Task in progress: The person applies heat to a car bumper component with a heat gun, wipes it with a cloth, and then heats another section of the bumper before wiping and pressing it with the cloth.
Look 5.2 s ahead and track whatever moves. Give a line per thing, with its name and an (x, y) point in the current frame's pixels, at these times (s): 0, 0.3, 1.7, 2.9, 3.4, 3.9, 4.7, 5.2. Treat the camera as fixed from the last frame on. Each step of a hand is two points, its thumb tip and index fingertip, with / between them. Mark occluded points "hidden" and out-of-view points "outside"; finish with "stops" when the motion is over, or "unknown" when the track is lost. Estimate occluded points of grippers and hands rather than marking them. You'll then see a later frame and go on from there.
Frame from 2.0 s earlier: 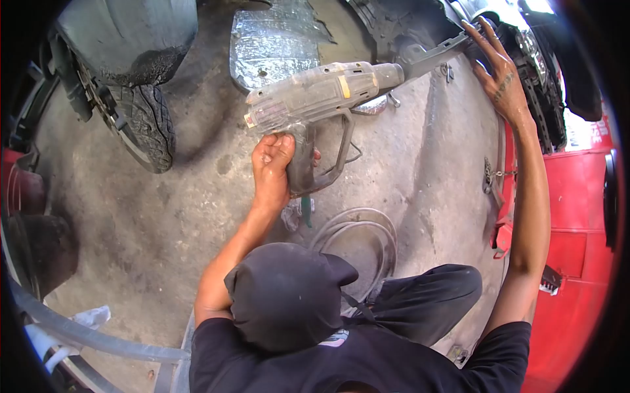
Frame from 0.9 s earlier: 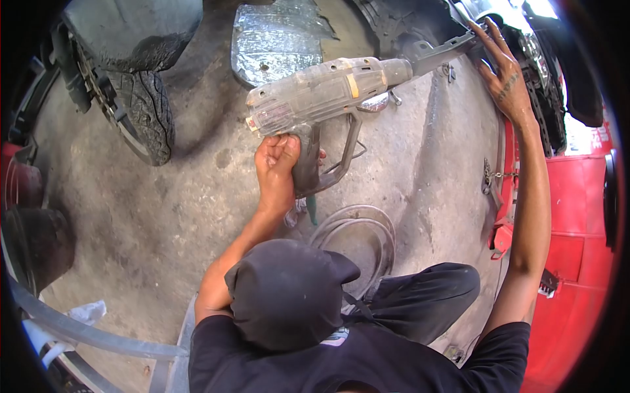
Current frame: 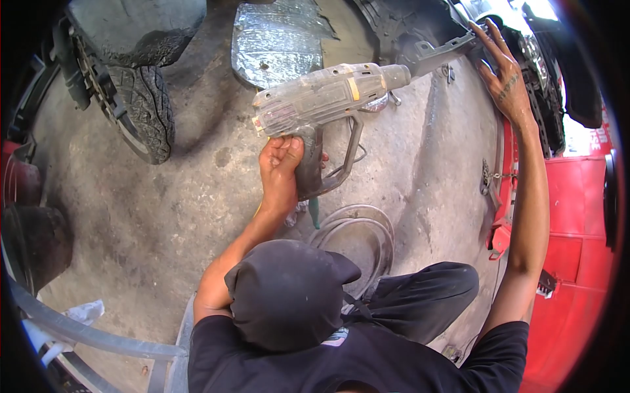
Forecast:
grey heat gun: (323, 108) (325, 112) (332, 43) (324, 44) (310, 88) (325, 108) stops
left hand: (299, 137)/(307, 138) (300, 141)/(310, 143) (296, 36)/(307, 47) (287, 39)/(301, 49) (278, 109)/(295, 110) (301, 136)/(309, 138) (302, 141)/(312, 142) (304, 146)/(311, 139)

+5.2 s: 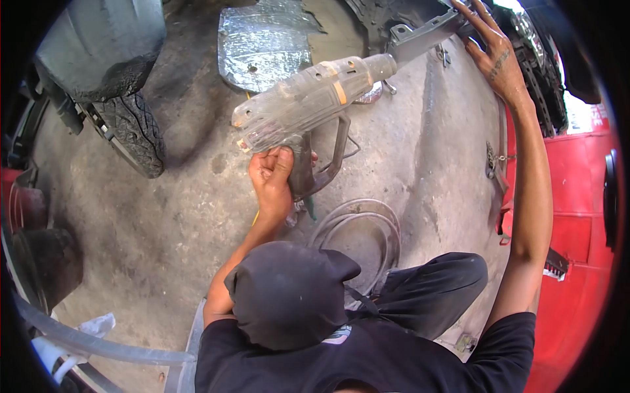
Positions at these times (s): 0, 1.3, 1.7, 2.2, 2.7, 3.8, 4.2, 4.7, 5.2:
grey heat gun: (308, 111) (303, 109) (303, 110) (304, 107) (305, 112) (269, 145) (236, 129) (241, 136) (239, 137)
left hand: (288, 148)/(296, 141) (285, 148)/(291, 136) (285, 148)/(293, 137) (286, 146)/(296, 136) (285, 148)/(302, 147) (280, 164)/(275, 140) (236, 164)/(224, 143) (243, 167)/(240, 145) (265, 178)/(265, 159)
right hand: (479, 48)/(455, 0) (471, 46)/outside (473, 46)/outside (473, 45)/outside (471, 44)/outside (467, 40)/(458, 3) (447, 55)/outside (408, 59)/(392, 10) (406, 52)/(395, 13)

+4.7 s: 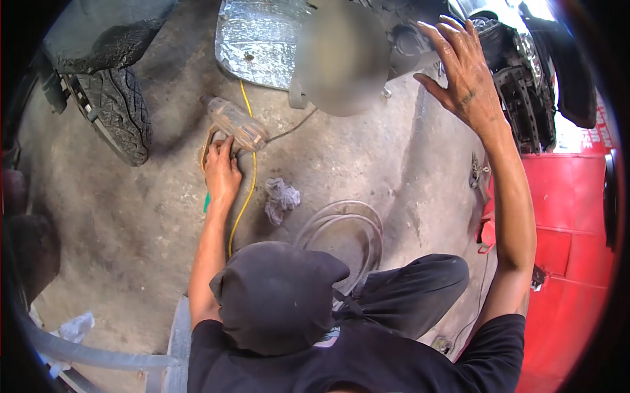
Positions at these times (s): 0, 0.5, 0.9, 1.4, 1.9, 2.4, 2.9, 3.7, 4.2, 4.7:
grey heat gun: (233, 127) (224, 118) stops
crumpled white cloth: (281, 199) (281, 199) (286, 194) (291, 192) (333, 41) (412, 41) (428, 11) (412, 27) (393, 35) (391, 38)
left hand: (232, 160)/(230, 137) (255, 174)/(257, 154) (275, 188)/(279, 174) (284, 197)/(292, 183) (328, 36)/(325, 12) (415, 47)/(419, 46) (431, 32)/(437, 26) (413, 45)/(418, 32) (416, 56)/(403, 34) (400, 59)/(400, 40)

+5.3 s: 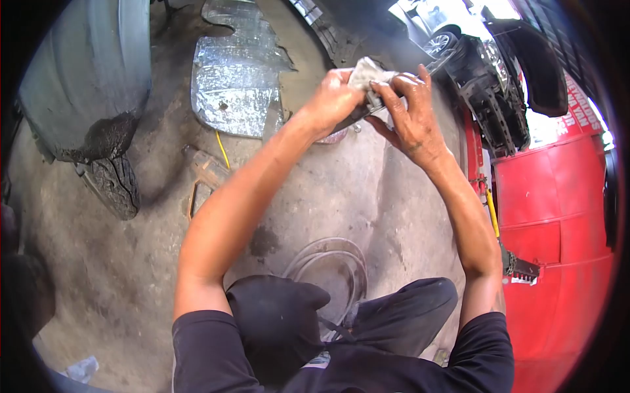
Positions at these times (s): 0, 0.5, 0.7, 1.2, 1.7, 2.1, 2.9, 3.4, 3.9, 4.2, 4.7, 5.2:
crumpled white cloth: (370, 79) (355, 94) (359, 73) (341, 84) (342, 87) (349, 84) (381, 87) (357, 98) (350, 104) (342, 110) (362, 116) (342, 126)
left hand: (372, 95)/(382, 84) (356, 110)/(365, 97) (361, 93)/(368, 77) (343, 98)/(346, 82) (345, 100)/(346, 85) (353, 101)/(355, 84) (374, 94)/(381, 94) (360, 114)/(366, 102) (374, 134)/(368, 113) (364, 125)/(350, 115) (379, 134)/(373, 121) (391, 140)/(385, 125)
right hand: (374, 114)/(372, 83) (373, 116)/(368, 82) (376, 113)/(373, 78) (375, 112)/(369, 77) (376, 112)/(363, 75) (376, 113)/(367, 77) (380, 115)/(376, 82) (377, 115)/(371, 81) (382, 112)/(375, 77) (380, 109)/(366, 73) (394, 101)/(375, 69) (385, 103)/(364, 79)

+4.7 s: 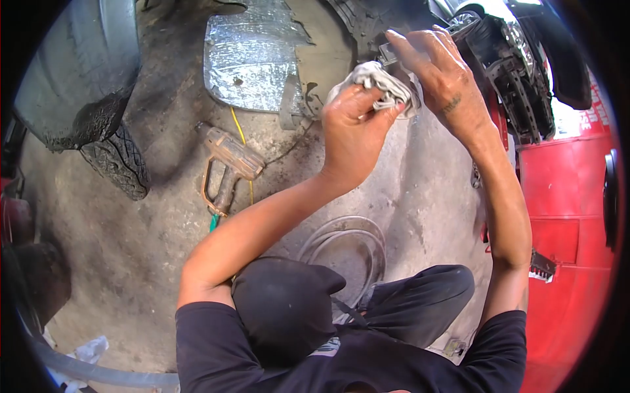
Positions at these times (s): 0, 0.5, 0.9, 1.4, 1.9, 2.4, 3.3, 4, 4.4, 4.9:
crumpled white cloth: (379, 85) (359, 97) (356, 96) (342, 74) (358, 162) (395, 152) (402, 85) (344, 107) (366, 68) (370, 45)
left hand: (399, 105)/(392, 91) (412, 113)/(406, 97) (392, 105)/(383, 103) (344, 56)/(347, 31) (366, 157)/(374, 138) (374, 129)/(374, 116) (398, 50)/(394, 47) (348, 106)/(353, 100) (368, 66)/(372, 60) (392, 58)/(399, 66)
right hand: (415, 70)/(392, 34) (405, 71)/(380, 44) (406, 69)/(377, 41) (404, 78)/(381, 46) (419, 70)/(398, 40) (392, 153)/(402, 132) (386, 82)/(410, 79) (411, 98)/(415, 61) (393, 82)/(396, 42) (394, 82)/(396, 46)

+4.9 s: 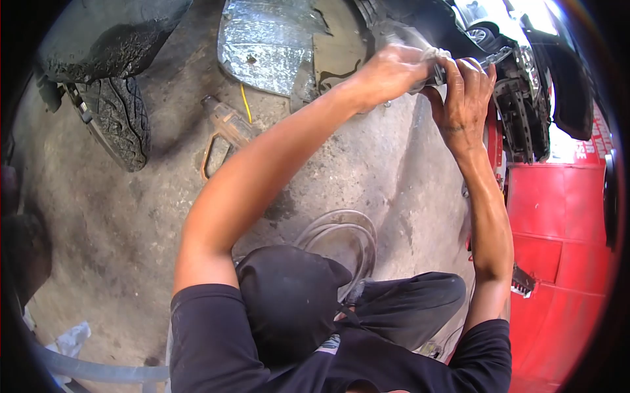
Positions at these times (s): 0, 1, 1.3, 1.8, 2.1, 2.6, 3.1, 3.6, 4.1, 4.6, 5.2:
crumpled white cloth: (411, 47) (417, 73) (426, 73) (421, 77) (425, 69) (384, 62) (412, 79) (406, 83) (386, 72) (419, 154) (402, 103)
left hand: (431, 64)/(433, 72) (419, 74)/(424, 71) (436, 60)/(438, 72) (435, 68)/(435, 79) (441, 56)/(444, 67) (388, 46)/(395, 51) (422, 75)/(420, 79) (416, 77)/(414, 83) (390, 63)/(389, 63) (405, 114)/(390, 109) (454, 74)/(432, 77)
right hand: (426, 86)/(440, 55) (419, 87)/(430, 54) (428, 89)/(442, 57) (430, 91)/(444, 60) (426, 91)/(440, 59) (434, 93)/(433, 55) (436, 86)/(439, 55) (431, 91)/(436, 57) (467, 97)/(475, 64) (419, 146)/(438, 128) (401, 100)/(421, 89)

